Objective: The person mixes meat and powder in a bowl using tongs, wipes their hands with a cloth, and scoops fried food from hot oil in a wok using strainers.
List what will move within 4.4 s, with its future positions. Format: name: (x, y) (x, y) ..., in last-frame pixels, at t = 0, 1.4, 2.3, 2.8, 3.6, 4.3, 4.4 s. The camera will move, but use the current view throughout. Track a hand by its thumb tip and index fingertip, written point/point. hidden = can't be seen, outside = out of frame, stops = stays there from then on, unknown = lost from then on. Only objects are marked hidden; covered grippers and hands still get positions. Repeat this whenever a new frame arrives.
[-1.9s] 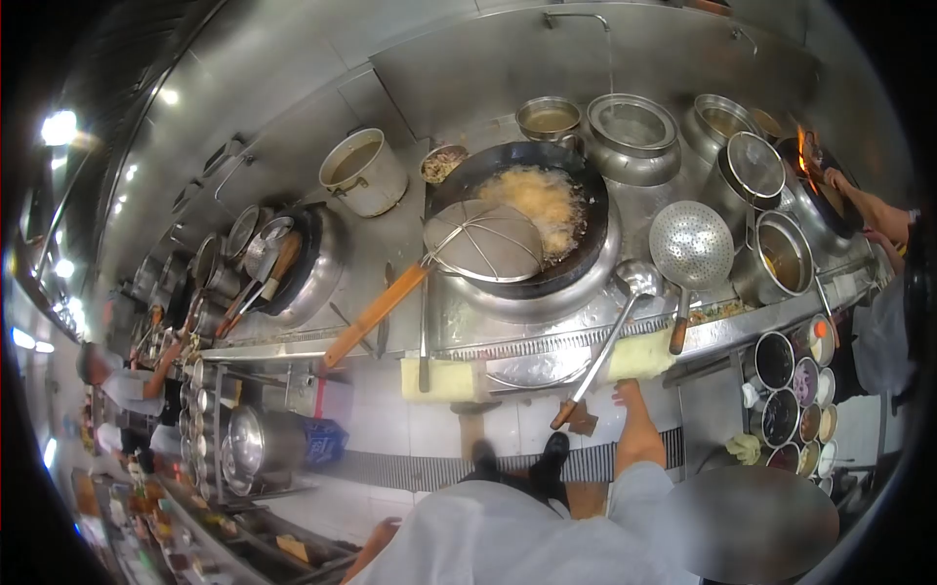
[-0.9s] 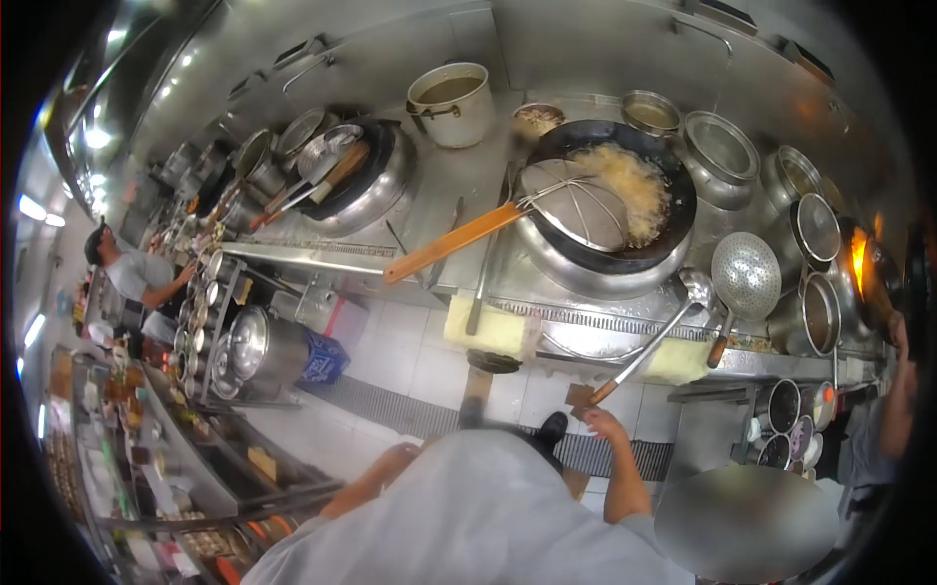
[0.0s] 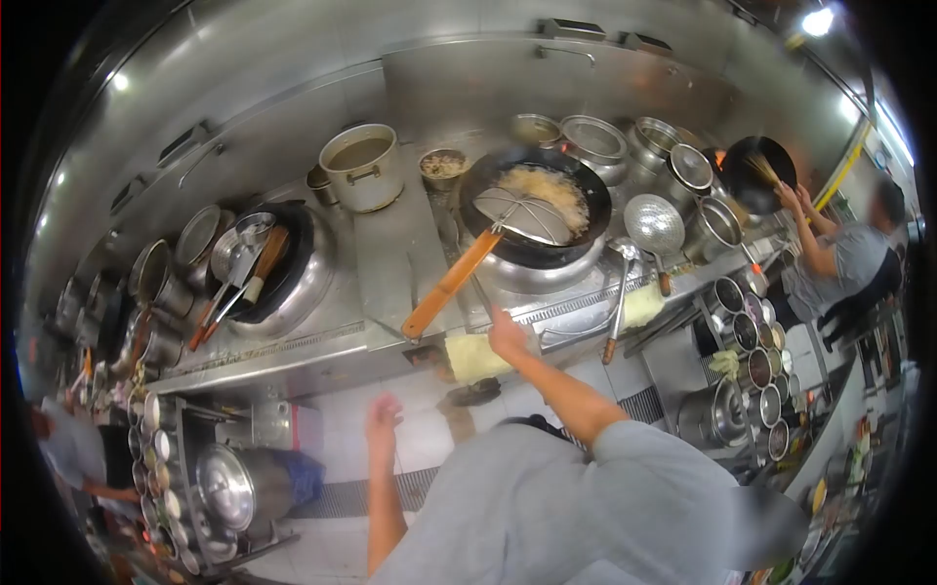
long metal spatula: (471, 271) (641, 219) (597, 224) (617, 219) (653, 197) (619, 219) (611, 215)
left hand: (392, 405)/(387, 391) (404, 295)/(399, 281) (407, 305)/(402, 291) (414, 316)/(408, 304) (406, 311)/(401, 298) (410, 316)/(404, 303) (420, 319)/(413, 306)
right hand: (495, 330)/(498, 303) (688, 230)/(683, 226) (631, 243)/(625, 233) (656, 244)/(652, 231) (710, 215)/(702, 200) (677, 235)/(668, 223) (670, 232)/(661, 224)

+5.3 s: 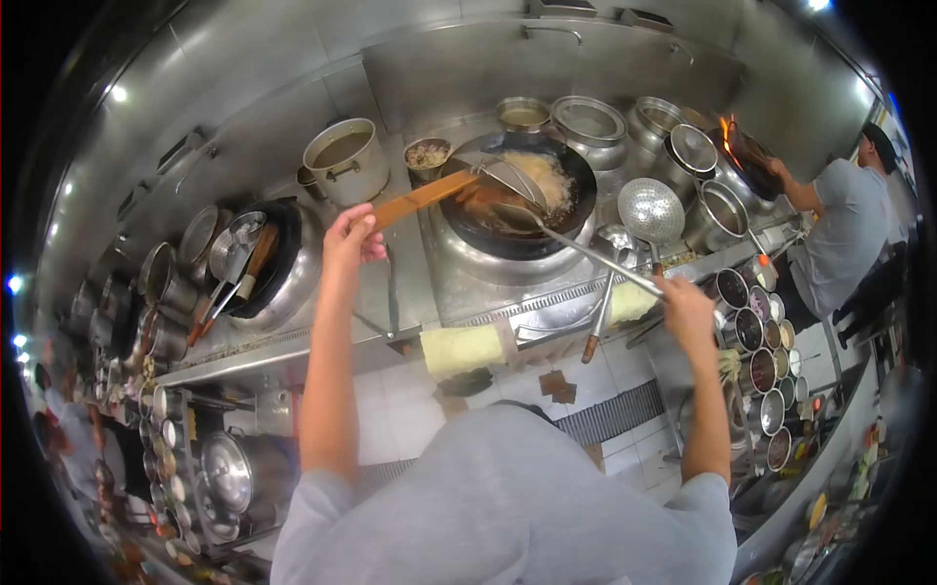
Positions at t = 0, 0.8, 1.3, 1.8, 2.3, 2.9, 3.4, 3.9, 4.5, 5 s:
wire strainer with wooden handle: (474, 173) (473, 186) (475, 181) (464, 211) (467, 216) (468, 217) (469, 215) (468, 179) (467, 198) (465, 211)
long metal spatula: (587, 253) (579, 254) (565, 242) (619, 266) (635, 244) (573, 172) (611, 198) (570, 250) (560, 263) (486, 307)
left hand: (369, 215)/(370, 205) (380, 259)/(379, 247) (375, 248)/(376, 236) (380, 298)/(379, 287) (385, 307)/(390, 302) (374, 301)/(380, 296) (376, 302)/(381, 298) (352, 230)/(357, 232) (365, 272)/(369, 271) (372, 290)/(372, 285)
right hand: (674, 297)/(661, 278) (668, 294)/(647, 273) (645, 273)/(628, 256) (696, 341)/(689, 315) (642, 334)/(655, 313) (610, 205)/(608, 196) (671, 273)/(670, 247) (649, 307)/(644, 283) (648, 314)/(637, 293) (545, 361)/(537, 340)

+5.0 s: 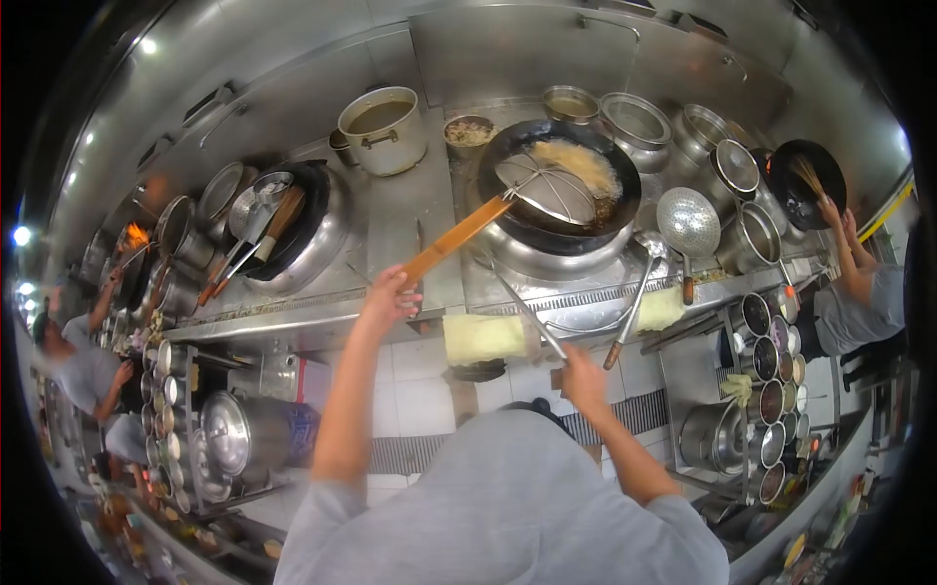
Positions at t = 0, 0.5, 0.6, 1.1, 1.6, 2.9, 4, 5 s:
long metal spatula: (518, 301) (479, 290) stops
left hand: (403, 270)/(402, 263) (378, 319)/(384, 313) (395, 354)/(398, 349) (426, 435)/(424, 438) (590, 531)/(587, 527) outside outside outside
right hand: (570, 365)/(566, 342) (537, 379)/(536, 362) (566, 405)/(566, 389) (579, 512)/(587, 502) (631, 581)/(647, 576) outside outside outside

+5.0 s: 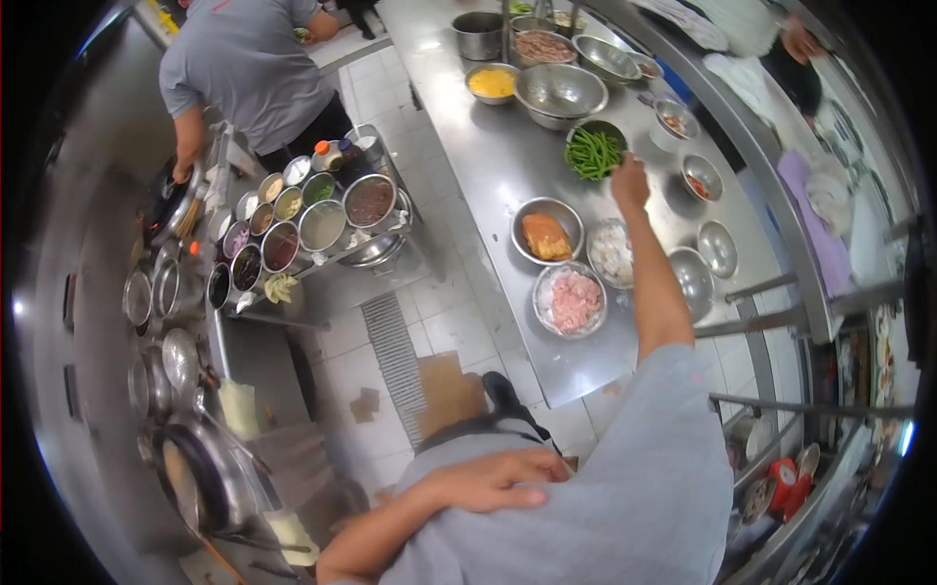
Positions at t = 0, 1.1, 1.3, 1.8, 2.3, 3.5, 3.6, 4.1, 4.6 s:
steel bowl of green vegetables: (594, 151) (600, 197) stops
steel bowl of pink meat: (570, 300) (570, 300) (570, 300) (566, 300) (554, 289) stops
left hand: (544, 498)/(554, 491) (570, 476)/(580, 465) (564, 430)/(568, 422) (541, 306)/(533, 309) (531, 300)/(522, 311) (478, 553)/(482, 553) (486, 556)/(489, 554) (431, 561)/(433, 559) (404, 550)/(408, 549)
right hand: (616, 163)/(624, 155) (623, 206)/(622, 201) (622, 204)/(624, 200) (623, 206)/(624, 204) (631, 200)/(634, 200) (482, 415)/(472, 411) (475, 417)/(468, 412) (418, 418)/(407, 399) (530, 319)/(541, 305)

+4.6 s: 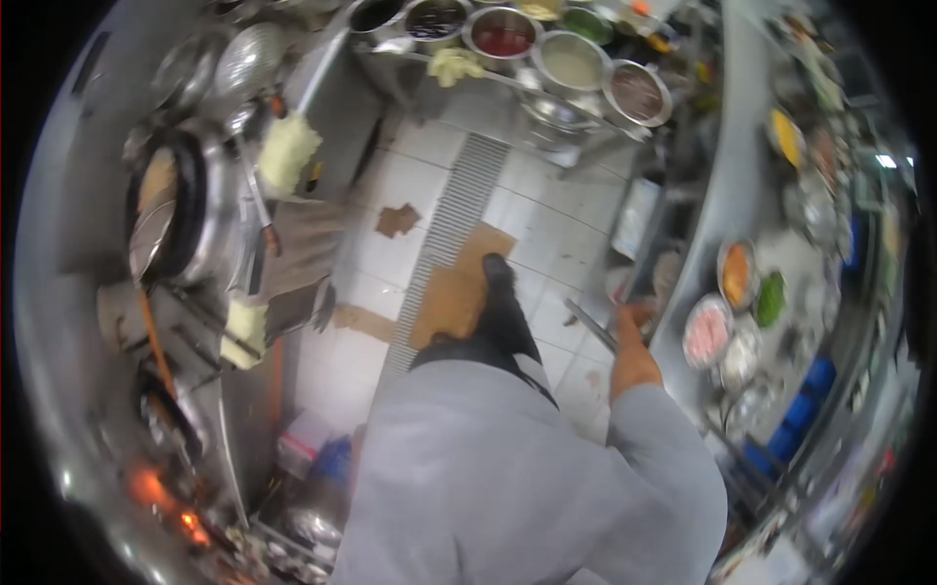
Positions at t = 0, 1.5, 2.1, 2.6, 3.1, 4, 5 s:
white cloth: hidden (458, 278) (283, 405) (240, 462) (287, 418) (262, 429) (319, 441)
left hand: (368, 416)/(369, 415) (350, 361)/(328, 340) (278, 463)/(276, 435) (204, 472)/(184, 479) (306, 389)/(281, 366) (244, 410)/(242, 392) (265, 432)/(251, 397)
right hand: (627, 297)/(643, 296) (515, 311)/(506, 295) (306, 381)/(293, 364) (240, 436)/(223, 407) (268, 411)/(252, 401) (263, 419)/(226, 412) (204, 524)/(152, 490)

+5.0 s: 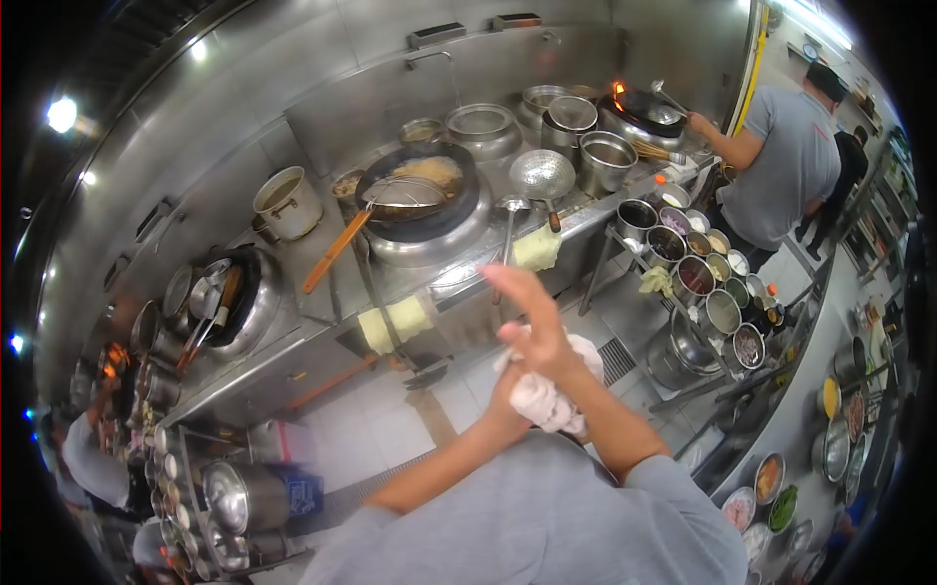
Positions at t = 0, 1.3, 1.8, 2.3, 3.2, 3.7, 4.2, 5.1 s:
white cloth: (550, 392) (555, 309) (525, 333) (519, 336) (515, 337) (564, 342) (534, 348) hidden
left hand: (516, 358)/(526, 334) (505, 310)/(528, 304) (530, 353)/(555, 351) (524, 287)/(519, 246) (540, 384)/(548, 367) (529, 322)/(539, 321) (549, 348)/(536, 344) (468, 484)/(466, 478)
right hand: (501, 331)/(493, 269) (570, 290)/(558, 281) (532, 312)/(505, 309) (531, 306)/(503, 296) (521, 332)/(509, 320) (546, 359)/(525, 370) (562, 403)/(568, 371) (647, 429)/(647, 431)

